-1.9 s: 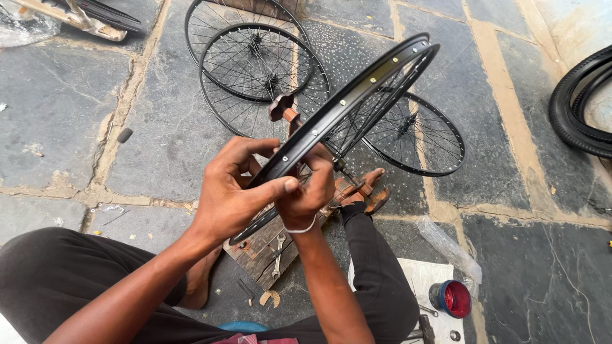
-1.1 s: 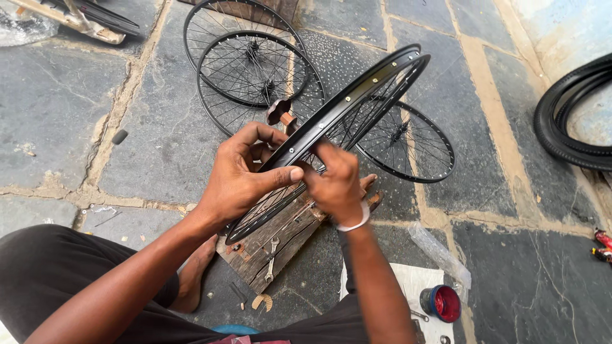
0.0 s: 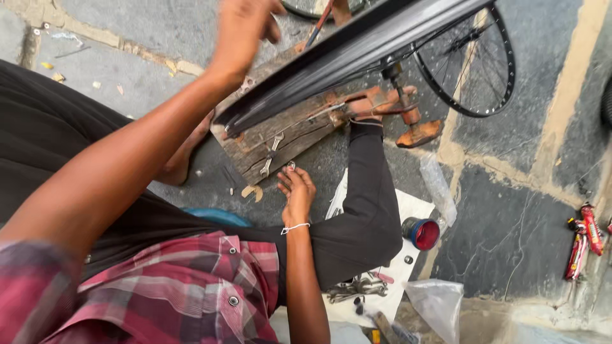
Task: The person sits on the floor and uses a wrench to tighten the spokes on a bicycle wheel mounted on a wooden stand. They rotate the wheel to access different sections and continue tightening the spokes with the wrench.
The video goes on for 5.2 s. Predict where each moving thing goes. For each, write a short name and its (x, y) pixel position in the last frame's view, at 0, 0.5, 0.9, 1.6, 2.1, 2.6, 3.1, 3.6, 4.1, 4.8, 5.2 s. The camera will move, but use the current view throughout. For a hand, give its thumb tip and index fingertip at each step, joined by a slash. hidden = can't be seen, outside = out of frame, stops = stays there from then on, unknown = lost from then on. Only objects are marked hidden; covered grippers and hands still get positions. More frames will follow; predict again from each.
black bicycle wheel: (368, 53) (404, 57) (404, 60) (406, 62) (403, 61) (388, 47) (388, 50) (384, 42) (427, 60) (466, 107) (476, 115)
small round spoke wrench: (290, 167) (295, 168) (292, 168) (293, 170) (284, 171) (243, 153) (241, 153) (276, 150) (309, 139) (354, 133) (388, 129)
left hand: (270, 4)/(275, 17) (284, 103)/(261, 101) (285, 103)/(260, 103) (286, 107)/(261, 110) (284, 107)/(256, 110) (282, 104)/(258, 104) (282, 105)/(256, 105) (277, 88)/(264, 85) (219, 13)/(252, 36) (355, 122)/(343, 115) (374, 107)/(358, 109)
right hand: (291, 170)/(290, 168) (294, 171)/(294, 170) (292, 170)/(292, 170) (292, 172)/(292, 172) (280, 172)/(283, 172) (226, 139)/(239, 136) (230, 133)/(238, 131) (266, 154)/(272, 148) (292, 146)/(312, 120) (347, 142)/(361, 110) (378, 121)/(403, 118)

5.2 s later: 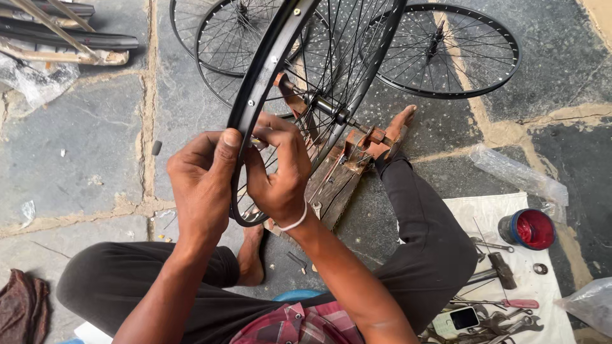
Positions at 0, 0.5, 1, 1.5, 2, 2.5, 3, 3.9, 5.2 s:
black bicycle wheel: (316, 100) (308, 100) (297, 104) (330, 107) (351, 102) (353, 100) (347, 101) (347, 104) (288, 128)
small round spoke wrench: (258, 142) (268, 115) (292, 202) (302, 239) (305, 243) (305, 245) (302, 237) hidden (297, 185)
left hand: (232, 135)/(243, 142) (249, 106)/(253, 121) (258, 127)/(256, 138) (274, 183)/(270, 186) (281, 176)/(269, 186) (280, 175)/(269, 187) (281, 176)/(271, 186) (279, 174)/(268, 184) (251, 211)/(243, 201)
right hand: (252, 141)/(258, 131) (268, 126)/(274, 116) (274, 159)/(273, 155) (299, 248)/(305, 240) (305, 250)/(308, 241) (305, 252)/(308, 243) (300, 243)/(304, 237) (293, 199)/(301, 187) (294, 190)/(296, 184)

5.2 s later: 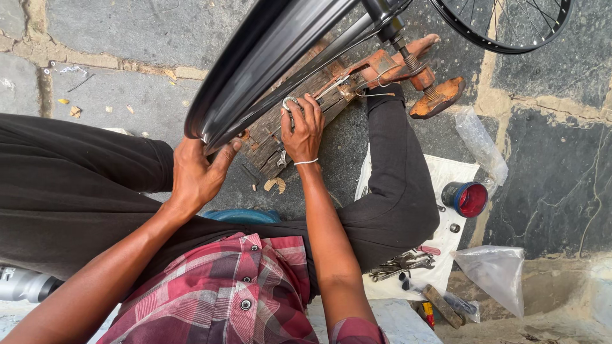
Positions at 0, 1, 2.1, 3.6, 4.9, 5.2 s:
black bicycle wheel: (320, 33) (324, 40) (333, 24) (464, 20) (469, 15) outside
small round spoke wrench: (290, 104) hidden (289, 105) (372, 62) (357, 75) (359, 87)
left hand: (237, 142)/(225, 122) (261, 101)/(227, 14) (205, 140)/(189, 115) (329, 132)/(316, 16) (327, 134)/(324, 35) (327, 147)/(324, 53)
right hand: (284, 111)/(288, 102) (285, 111)/(291, 102) (281, 114)/(287, 106) (359, 57)/(361, 36) (334, 86)/(326, 20) (321, 92)/(349, 30)

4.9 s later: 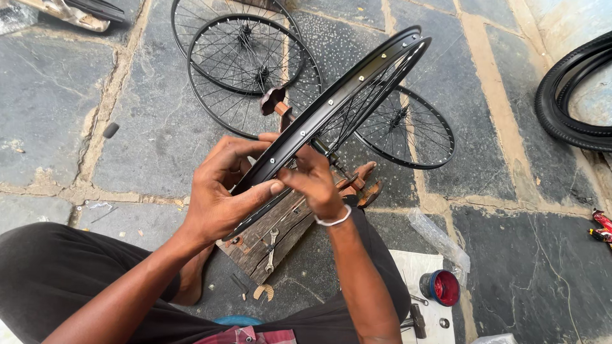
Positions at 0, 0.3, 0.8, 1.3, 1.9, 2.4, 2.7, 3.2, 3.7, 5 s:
black bicycle wheel: (325, 134) (330, 125) (330, 131) (335, 131) (338, 133) (330, 133) (334, 128) (332, 128) hidden (246, 189)
small round spoke wrench: (292, 164) (295, 171) (295, 174) hidden hidden (290, 179) hidden hidden hidden (267, 218)
left hand: (279, 186)/(271, 147) (280, 193)/(272, 154) (278, 192)/(266, 154) (279, 198)/(274, 160) (284, 192)/(271, 152) (280, 189)/(269, 149) (280, 192)/(274, 157) (293, 177)/(277, 138) unknown
right hand: (282, 171)/(273, 145) (277, 176)/(284, 148) (289, 177)/(288, 157) (280, 185)/(258, 141) (275, 167)/(287, 155) (287, 176)/(281, 150) (285, 175)/(269, 146) (292, 163)/(295, 140) (369, 174)/(370, 165) (263, 224)/(267, 218)

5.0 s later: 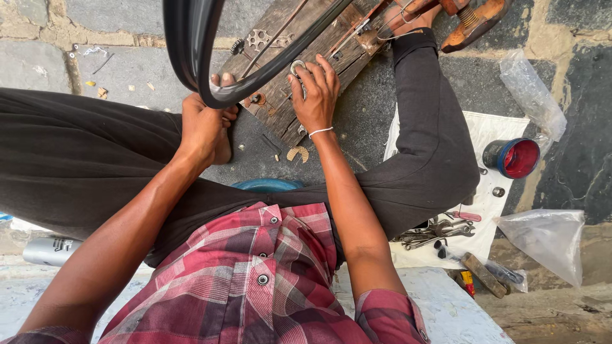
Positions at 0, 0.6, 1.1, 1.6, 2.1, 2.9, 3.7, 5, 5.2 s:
black bicycle wheel: (258, 24) (253, 24) (258, 17) (263, 18) (290, 7) (263, 14) outside outside outside
small round spoke wrench: (297, 69) (298, 70) (297, 70) (298, 69) (299, 69) (299, 68) outside outside outside
left hand: (224, 78)/(234, 106) (229, 85)/(237, 109) (252, 97)/(239, 79) (241, 95)/(228, 80) (229, 2)/outside (249, 97)/(235, 80) (278, 38)/outside (320, 38)/outside (337, 24)/outside
right hand: (291, 77)/(296, 68) (291, 79)/(297, 71) (291, 78)/(296, 70) (292, 79)/(296, 71) (293, 77)/(298, 70) (292, 77)/(298, 70) outside outside outside

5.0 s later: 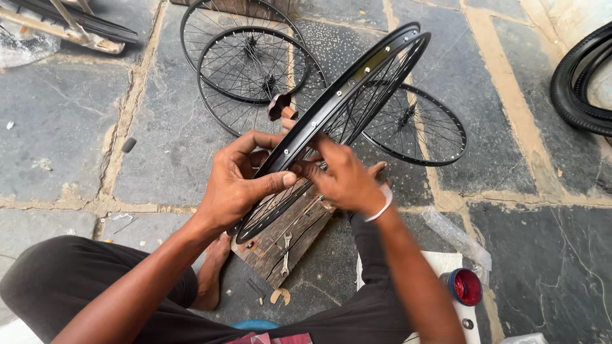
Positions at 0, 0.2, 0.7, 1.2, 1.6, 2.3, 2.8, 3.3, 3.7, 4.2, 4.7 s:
black bicycle wheel: (333, 132) (334, 131) (316, 149) (301, 142) (322, 144) (338, 142) (339, 142) (339, 142) (339, 144) (312, 148) (308, 145)
small round spoke wrench: (308, 159) (312, 152) (302, 215) (296, 248) (286, 268) (279, 265) (278, 266) (277, 267) (268, 249) (228, 251) (228, 248)
left hand: (292, 178)/(286, 144) (297, 174)/(281, 146) (313, 152)/(304, 109) (175, 203)/(188, 208) (259, 192)/(250, 201) (268, 205)/(246, 217) (269, 205)/(248, 217) (268, 205)/(247, 217) (269, 206)/(248, 217) (263, 204)/(248, 214) (258, 205)/(251, 208)
right hand: (296, 163)/(294, 136) (300, 159)/(291, 131) (305, 146)/(323, 128) (296, 249)/(297, 247) (284, 269)/(283, 268) (279, 268)/(281, 266) (278, 268)/(280, 266) (277, 269)/(280, 266) (264, 253)/(269, 253) (218, 242)/(225, 239) (219, 240)/(227, 239)

